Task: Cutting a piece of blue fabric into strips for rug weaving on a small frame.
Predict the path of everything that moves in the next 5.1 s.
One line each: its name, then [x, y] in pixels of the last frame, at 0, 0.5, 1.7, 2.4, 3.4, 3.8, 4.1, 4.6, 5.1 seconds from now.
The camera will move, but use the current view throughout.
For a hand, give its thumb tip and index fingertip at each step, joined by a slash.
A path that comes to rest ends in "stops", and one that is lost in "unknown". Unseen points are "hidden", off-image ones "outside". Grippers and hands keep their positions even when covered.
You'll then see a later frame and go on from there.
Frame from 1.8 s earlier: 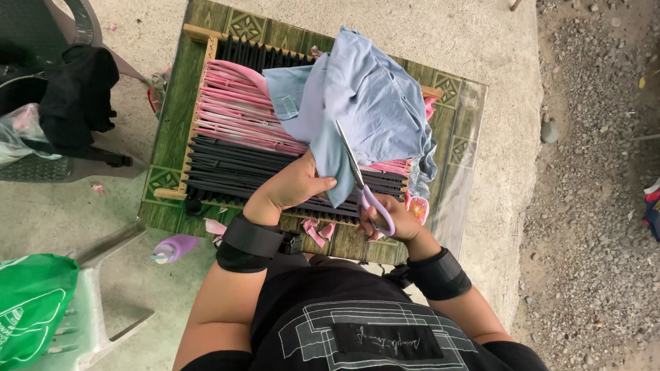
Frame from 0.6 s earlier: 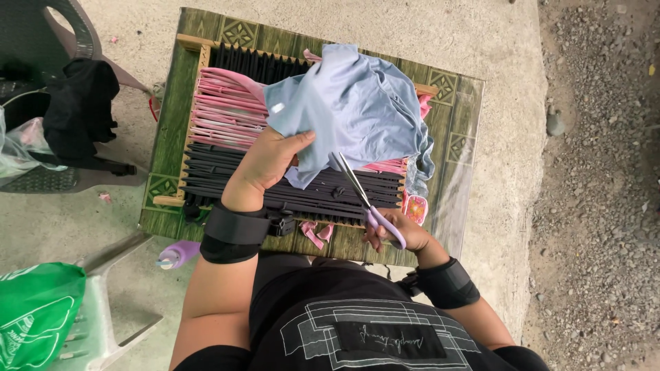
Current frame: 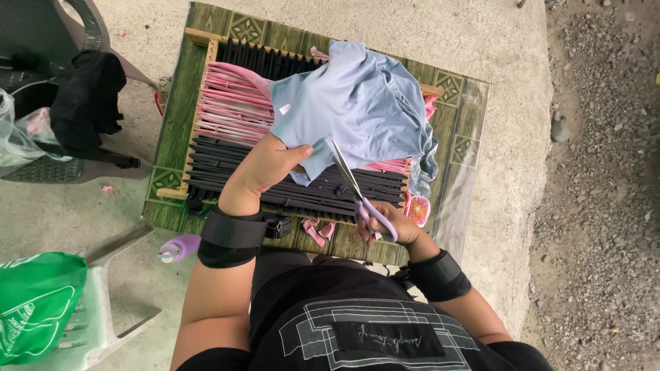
light blue fabric piece: [351, 110] [351, 112] [350, 115] [353, 114] [356, 114] [364, 121] [362, 122] [361, 117] [358, 116]
purple-handled scissors: [361, 199] [362, 199] [364, 188] [366, 185] [392, 215] [396, 219] [390, 211] [378, 199] [371, 190]
left hand: [311, 148]/[317, 120] [315, 163]/[319, 118] [303, 128]/[324, 130] [337, 154]/[335, 122] [321, 133]/[329, 128] [300, 107]/[348, 109] [323, 121]/[340, 117] [311, 125]/[329, 114] [318, 130]/[330, 112]
right hand: [372, 223]/[363, 225] [373, 224]/[365, 226] [366, 212]/[368, 214] [376, 211]/[366, 211] [399, 244]/[400, 243] [398, 245]/[396, 242] [394, 237]/[392, 233] [386, 225]/[375, 222] [377, 216]/[375, 218]

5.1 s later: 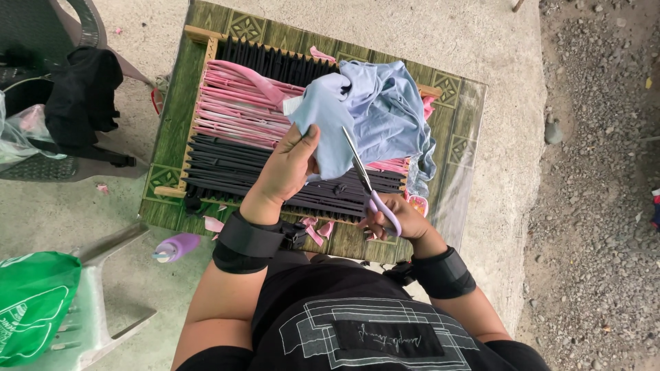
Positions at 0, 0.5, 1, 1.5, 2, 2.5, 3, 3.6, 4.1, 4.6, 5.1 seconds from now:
light blue fabric piece: [356, 115] [362, 117] [362, 119] [364, 119] [358, 125] [356, 129] [356, 128] [359, 127] stops
purple-handled scissors: [369, 190] [370, 178] [376, 199] [385, 215] [373, 205] [365, 194] [368, 192] [369, 188] [365, 181] [365, 182] [368, 197]
left hand: [316, 129]/[328, 111] [340, 152]/[348, 130] [331, 152]/[333, 138] [295, 136]/[339, 100] [308, 119]/[318, 124] [312, 136]/[329, 123] [323, 151]/[337, 140] [333, 162]/[341, 164] [338, 173]/[350, 171] [339, 171]/[343, 169] [294, 119]/[322, 116]
right hand: [376, 215]/[373, 218] [382, 205]/[367, 207] [381, 226]/[380, 225] [388, 240]/[384, 236] [376, 229]/[375, 227] [373, 221]/[361, 216] [385, 222]/[366, 218] [388, 217]/[374, 222] [384, 207]/[365, 215] [371, 208]/[374, 211] [369, 221]/[366, 224]

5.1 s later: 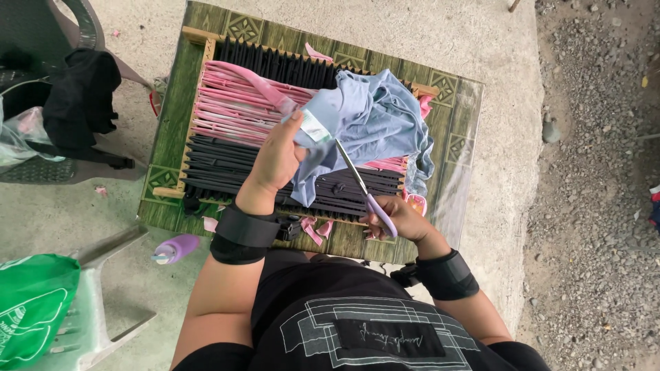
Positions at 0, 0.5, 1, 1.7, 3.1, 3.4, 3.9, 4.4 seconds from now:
light blue fabric piece: [361, 122] [364, 123] [364, 123] [369, 124] [334, 135] [335, 134] [335, 103] [357, 123]
purple-handled scissors: [367, 194] [366, 188] [365, 184] [372, 183] [386, 79] [413, 72] [498, 54] [380, 171]
left hand: [294, 114]/[322, 111] [338, 145]/[350, 137] [341, 151]/[350, 127] [287, 123]/[340, 119] [356, 121]/[371, 128] [308, 120]/[349, 108] [251, 103]/[310, 70] [323, 123]/[340, 116]
right hand: [368, 217]/[366, 220] [378, 214]/[362, 211] [372, 210]/[370, 213] [383, 213]/[373, 212] [363, 115]/[343, 119] [391, 93]/[378, 87] [439, 86]/[451, 77] [380, 203]/[377, 187]

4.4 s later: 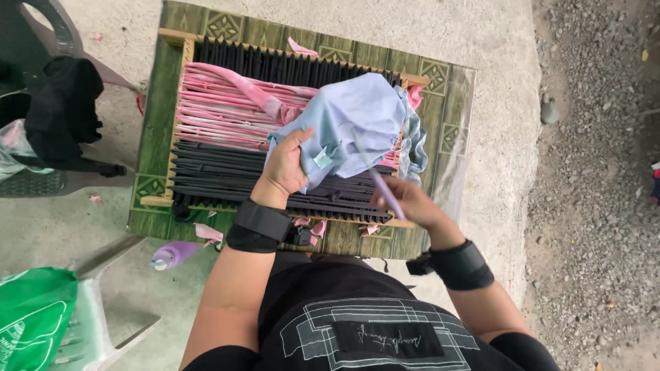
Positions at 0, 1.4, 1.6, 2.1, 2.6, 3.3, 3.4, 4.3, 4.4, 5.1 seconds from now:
purple-handled scissors: [373, 173] [362, 200] [361, 198] [359, 192] [363, 198] [360, 203] [359, 201] [358, 192] [360, 191] [357, 182]
left hand: [310, 132]/[327, 122] [312, 150]/[323, 135] [307, 153]/[324, 134] [316, 162]/[332, 143] [300, 132]/[320, 131] [329, 165]/[330, 144] [330, 168]/[332, 143] [334, 175]/[335, 139] [323, 155]/[332, 133] [347, 168]/[341, 146]
right hand: [375, 206]/[372, 189] [369, 225]/[367, 225] [369, 225]/[366, 223] [367, 220]/[362, 219] [365, 223]/[369, 227] [366, 229]/[363, 228] [367, 228]/[360, 225] [365, 219]/[363, 223] [366, 217]/[364, 222] [369, 206]/[359, 212]

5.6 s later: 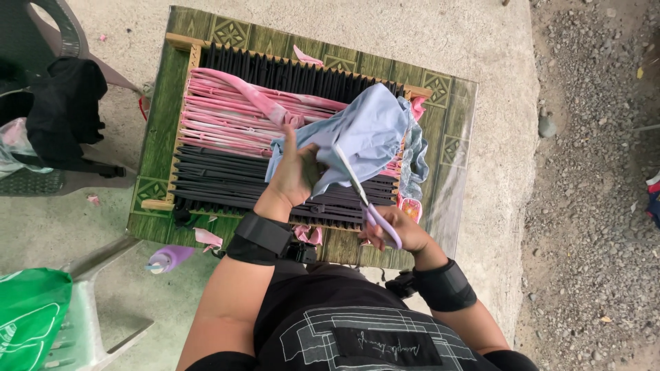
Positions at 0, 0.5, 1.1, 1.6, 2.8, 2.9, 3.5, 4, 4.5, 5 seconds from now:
light blue fabric piece: [351, 137] [322, 120] [319, 133] [314, 139] [324, 145] [323, 148] [324, 139] [328, 140] [328, 143] [325, 137]
purple-handled scissors: [366, 203] [377, 215] [370, 209] [360, 212] [357, 197] [357, 199] [361, 195] [358, 196] [354, 185] [354, 191]
left hand: [280, 127]/[337, 136] [307, 129]/[301, 85] [297, 135]/[299, 111] [298, 148]/[309, 124] [314, 164]/[309, 124] [310, 162]/[297, 107] [329, 166]/[320, 122] [323, 152]/[319, 129] [336, 167]/[325, 144] [329, 157]/[326, 143]
right hand: [375, 231]/[371, 228] [381, 241]/[381, 239] [378, 235]/[373, 232] [364, 236]/[363, 234] [370, 227]/[355, 222] [370, 227]/[358, 226] [371, 223]/[358, 217] [363, 224]/[360, 221] [357, 213]/[355, 214] [364, 222]/[357, 215]

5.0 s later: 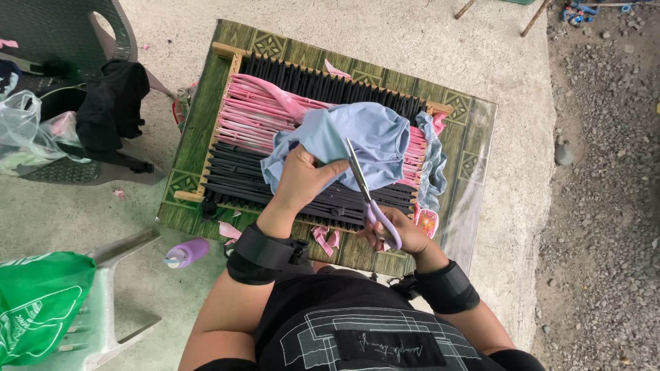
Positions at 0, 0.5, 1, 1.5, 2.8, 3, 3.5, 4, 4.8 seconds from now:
purple-handled scissors: [368, 200] [364, 196] [367, 211] [367, 211] [356, 196] [359, 196] [361, 188] [360, 190] [376, 205]
left hand: [346, 163]/[344, 150] [321, 146]/[327, 133] [295, 129]/[316, 117] [336, 161]/[328, 129] [338, 186]/[316, 115] [337, 190]/[321, 129] [343, 194]/[335, 145] [349, 196]/[342, 157] [305, 120]/[329, 119]
right hand: [376, 229]/[369, 225] [366, 220]/[369, 224] [370, 236]/[371, 237] [370, 236]/[365, 234] [373, 221]/[359, 226] [374, 222]/[363, 225] [377, 216]/[363, 220] [370, 219]/[360, 218] [378, 231]/[369, 226]

